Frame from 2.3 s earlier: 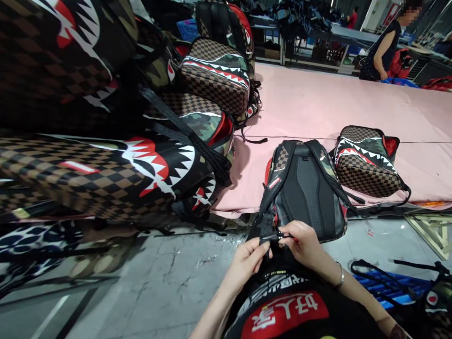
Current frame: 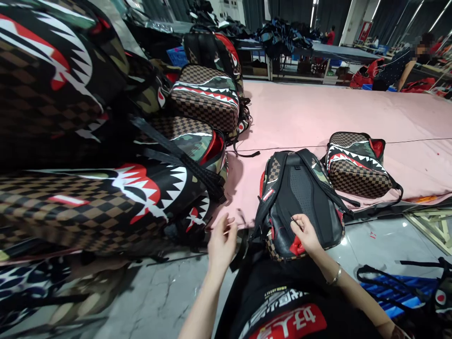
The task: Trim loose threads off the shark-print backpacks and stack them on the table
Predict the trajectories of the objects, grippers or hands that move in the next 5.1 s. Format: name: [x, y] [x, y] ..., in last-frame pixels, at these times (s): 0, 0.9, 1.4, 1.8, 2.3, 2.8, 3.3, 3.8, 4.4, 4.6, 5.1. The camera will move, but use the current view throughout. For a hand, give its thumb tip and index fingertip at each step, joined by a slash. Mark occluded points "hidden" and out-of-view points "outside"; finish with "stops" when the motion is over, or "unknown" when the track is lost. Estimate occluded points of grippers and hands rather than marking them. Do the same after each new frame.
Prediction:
shark-print checkered backpack with black padded back: [298, 202] hidden hidden hidden [308, 214] stops
black thread snips with red end: [297, 224] hidden hidden [341, 222] [321, 245] [319, 245] [322, 243] [319, 237] [322, 230] [320, 224] [321, 219]

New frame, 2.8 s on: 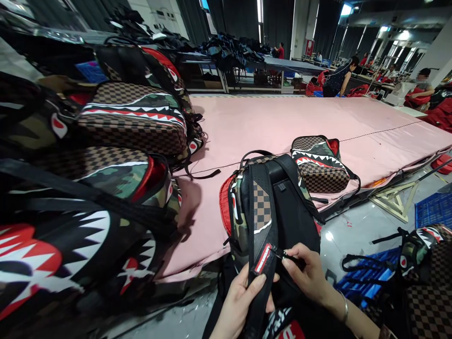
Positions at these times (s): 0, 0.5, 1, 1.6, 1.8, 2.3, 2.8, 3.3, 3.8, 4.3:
black thread snips with red end: [287, 256] [289, 253] [286, 248] [288, 239] [285, 234] [283, 229] [284, 225] [285, 225] [283, 230] [286, 227]
right hand: [286, 262]/[285, 260] [287, 257]/[287, 259] [284, 255]/[285, 253] [289, 248]/[289, 242] [286, 241]/[286, 235] [286, 241]/[280, 234] [286, 238]/[281, 232] [288, 237]/[283, 230] [285, 241]/[281, 235] [286, 241]/[282, 235]

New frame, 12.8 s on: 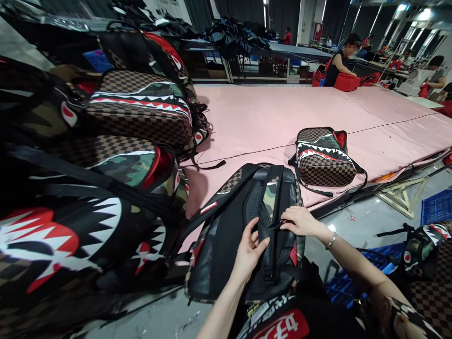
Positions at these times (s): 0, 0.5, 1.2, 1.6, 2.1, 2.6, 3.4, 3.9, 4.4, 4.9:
shark-print checkered backpack with black padded back: [249, 233] [249, 231] [251, 230] [251, 227] [253, 226] [252, 229] [251, 229] [250, 231] [255, 209] [254, 229]
black thread snips with red end: [282, 223] [300, 221] [285, 234] [292, 227] [301, 235] [298, 262] [292, 253] [291, 251] [292, 263] [295, 266]
left hand: [270, 238]/[259, 219] [271, 236]/[261, 217] [275, 229]/[275, 228] [271, 227]/[269, 235] [247, 240]/[262, 262] [281, 260]/[283, 262] [273, 255]/[275, 261] [271, 254]/[271, 259] [272, 235]/[272, 244] [271, 233]/[268, 239]
right hand: [280, 228]/[284, 224] [293, 209]/[296, 227] [276, 246]/[278, 240] [293, 231]/[291, 227] [299, 238]/[297, 237] [284, 281]/[288, 272] [297, 255]/[296, 253] [292, 254]/[293, 252] [283, 273]/[287, 263] [293, 267]/[290, 252]

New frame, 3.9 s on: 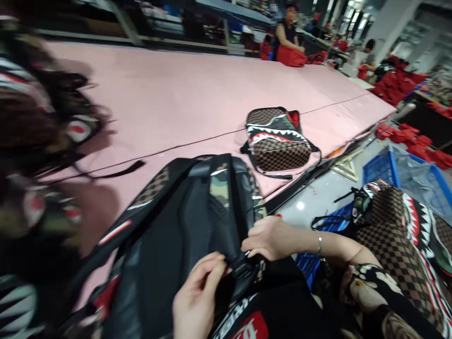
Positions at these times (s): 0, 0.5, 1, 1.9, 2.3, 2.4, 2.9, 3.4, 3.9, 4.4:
shark-print checkered backpack with black padded back: [184, 250] [191, 219] [191, 244] [191, 240] stops
black thread snips with red end: [246, 252] [253, 261] [256, 263] [244, 239] [243, 244] [243, 244] [250, 224] [241, 237] [249, 256] [256, 251]
left hand: [221, 265]/[223, 269] [217, 245]/[223, 252] [218, 242]/[217, 248] [220, 245]/[218, 252] [221, 245]/[219, 253] [220, 245]/[218, 252] [224, 247]/[225, 254] [227, 245]/[227, 251] [225, 247]/[227, 254] [218, 244]/[223, 249]
right hand: [248, 255]/[250, 252] [243, 275]/[248, 263] [254, 265]/[248, 252] [253, 238]/[250, 237] [249, 244]/[247, 245] [250, 241]/[248, 241] [237, 227]/[246, 231] [237, 234]/[242, 239] [242, 265]/[241, 260] [247, 262]/[247, 253]

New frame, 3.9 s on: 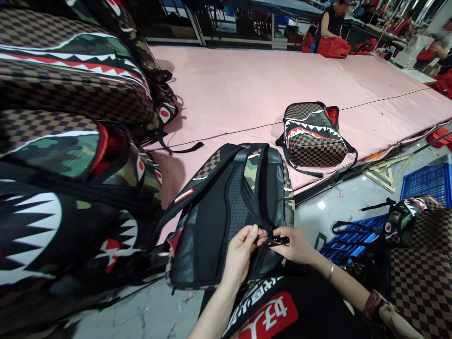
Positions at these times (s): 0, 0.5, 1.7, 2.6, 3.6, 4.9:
black thread snips with red end: [278, 241] [284, 239] [271, 249] [274, 219] [271, 209] [271, 248]
left hand: [260, 228]/[260, 234] [255, 223]/[258, 229] [224, 226]/[227, 232] [236, 220]/[231, 228] [254, 225]/[250, 222] [253, 240]/[247, 228]
right hand: [271, 248]/[271, 243] [276, 247]/[276, 238] [270, 234]/[270, 244] [266, 231]/[270, 231] [264, 221]/[276, 221] [271, 234]/[276, 247]

